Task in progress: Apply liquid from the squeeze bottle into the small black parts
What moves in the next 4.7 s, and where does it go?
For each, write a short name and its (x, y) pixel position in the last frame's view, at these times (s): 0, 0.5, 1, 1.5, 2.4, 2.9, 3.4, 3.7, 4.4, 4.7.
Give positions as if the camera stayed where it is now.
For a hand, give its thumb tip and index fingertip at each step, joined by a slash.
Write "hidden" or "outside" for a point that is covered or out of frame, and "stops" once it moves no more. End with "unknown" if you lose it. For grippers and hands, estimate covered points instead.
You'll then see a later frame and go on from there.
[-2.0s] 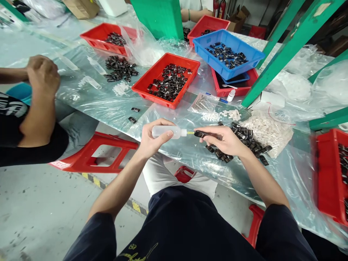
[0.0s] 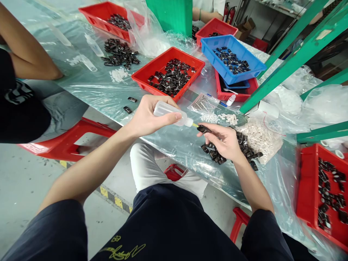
translucent squeeze bottle: (172, 114) (173, 114) (172, 115) (172, 115) (172, 119) stops
left hand: (189, 117)/(178, 117) (189, 117)/(178, 117) (188, 119)/(178, 118) (184, 119)/(178, 118) (181, 118)/(178, 119) (183, 123)/(179, 119) (182, 122)/(178, 119) stops
right hand: (204, 133)/(196, 124) (204, 133)/(196, 125) (204, 133)/(196, 125) (204, 132)/(196, 124) (207, 130)/(200, 120) (208, 130)/(202, 120) (208, 131)/(202, 120) (207, 131)/(201, 121) stops

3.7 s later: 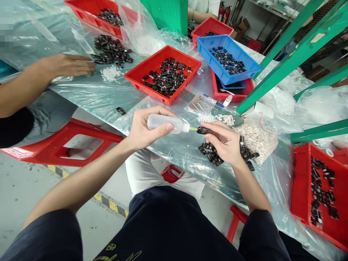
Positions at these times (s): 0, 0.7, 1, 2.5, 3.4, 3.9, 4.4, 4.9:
translucent squeeze bottle: (167, 124) (166, 124) (166, 124) (181, 124) stops
small black plastic part: (203, 130) (201, 132) (201, 132) (205, 124) (197, 131) (197, 131) (196, 134) (138, 118)
left hand: (178, 126)/(174, 123) (177, 128)/(173, 124) (177, 128)/(174, 124) (190, 146)/(190, 147) (191, 129)/(189, 131) (192, 128)/(189, 130) (192, 132)/(190, 134) (137, 119)/(136, 117)
right hand: (204, 135)/(198, 124) (203, 135)/(196, 126) (203, 135)/(196, 126) (202, 128)/(201, 124) (193, 134)/(191, 132) (194, 135)/(191, 130) (193, 137)/(189, 134) (203, 148)/(207, 152)

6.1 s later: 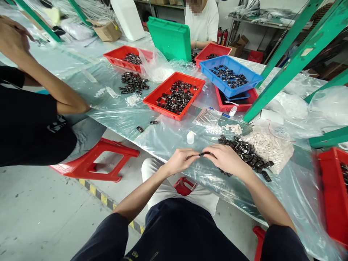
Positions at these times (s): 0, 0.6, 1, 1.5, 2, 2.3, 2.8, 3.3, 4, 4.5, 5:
translucent squeeze bottle: (190, 138) (190, 138) (190, 136) (190, 141) (184, 142) (183, 144) stops
small black plastic part: (202, 154) (209, 148) (213, 137) (211, 136) (210, 138) (208, 143) (209, 144) (209, 145) (209, 146) (208, 144) (208, 142)
left hand: (199, 157)/(202, 157) (191, 144)/(185, 147) (193, 138)/(190, 133) (194, 143)/(194, 136) (192, 145)/(191, 138) (191, 149)/(190, 141) (190, 152)/(191, 142) stops
right hand: (204, 154)/(202, 155) (209, 151)/(207, 150) (212, 139)/(211, 138) (212, 138)/(207, 136) (211, 139)/(206, 138) (209, 143)/(203, 142) (210, 144)/(203, 143) (209, 145)/(203, 144) (210, 145)/(203, 144) (212, 142)/(203, 143) (212, 144)/(205, 139)

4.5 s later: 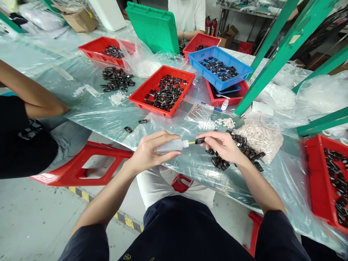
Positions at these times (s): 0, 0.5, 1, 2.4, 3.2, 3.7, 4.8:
translucent squeeze bottle: (171, 146) (171, 145) (171, 146) (176, 140) stops
small black plastic part: (200, 141) (200, 139) (200, 140) (202, 131) (199, 133) (196, 139) (195, 139)
left hand: (180, 153)/(182, 139) (181, 150)/(182, 137) (181, 153)/(182, 140) (182, 144)/(174, 137) (189, 158)/(190, 159) (189, 141)/(187, 140) (191, 139)/(189, 141)
right hand: (203, 138)/(195, 139) (203, 141)/(196, 135) (203, 141)/(196, 137) (204, 132)/(200, 130) (203, 133)/(199, 135) (200, 137)/(195, 138) (200, 138)/(194, 139)

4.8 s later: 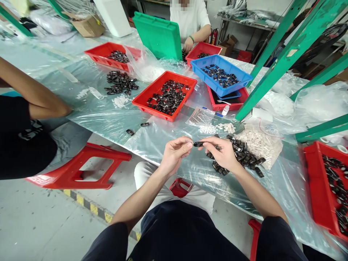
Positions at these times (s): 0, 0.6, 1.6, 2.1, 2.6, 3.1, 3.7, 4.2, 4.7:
translucent squeeze bottle: (179, 145) (179, 145) (179, 145) (179, 145) (179, 145) (179, 145) (177, 146) (171, 145) (169, 140)
small black plastic part: (198, 144) (200, 146) (145, 129) stops
small black plastic part: hidden hidden (210, 155) (192, 162) (195, 155) (199, 144) (201, 141) (201, 141) (199, 144)
left hand: (194, 144)/(192, 145) (196, 147)/(196, 145) (144, 130)/(141, 129) (185, 167)/(188, 161) (189, 159)/(191, 158) (180, 148)/(175, 142) (179, 151)/(176, 136) (170, 142)/(172, 138) (169, 136)/(173, 136)
right hand: (203, 143)/(197, 144) (203, 144)/(196, 145) (210, 157)/(210, 154) (191, 163)/(194, 160) (194, 156)/(193, 157) (198, 147)/(197, 145) (199, 143)/(198, 142) (200, 143)/(199, 142) (198, 146)/(199, 145)

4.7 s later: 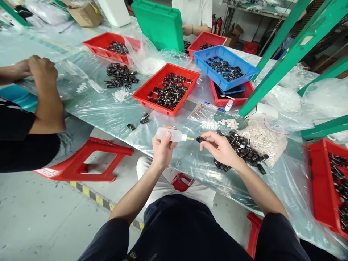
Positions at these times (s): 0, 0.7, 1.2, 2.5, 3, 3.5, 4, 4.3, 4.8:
left hand: (170, 131)/(175, 131) (172, 131)/(176, 131) (171, 134)/(175, 134) (172, 137)/(175, 133) (172, 139)/(174, 131) (171, 139)/(174, 131) (169, 141)/(173, 133) (169, 142)/(173, 133) (171, 147)/(173, 134)
right hand: (200, 142)/(201, 141) (198, 146)/(197, 143) (200, 147)/(196, 144) (201, 147)/(196, 145) (206, 138)/(195, 138) (204, 143)/(198, 136) stops

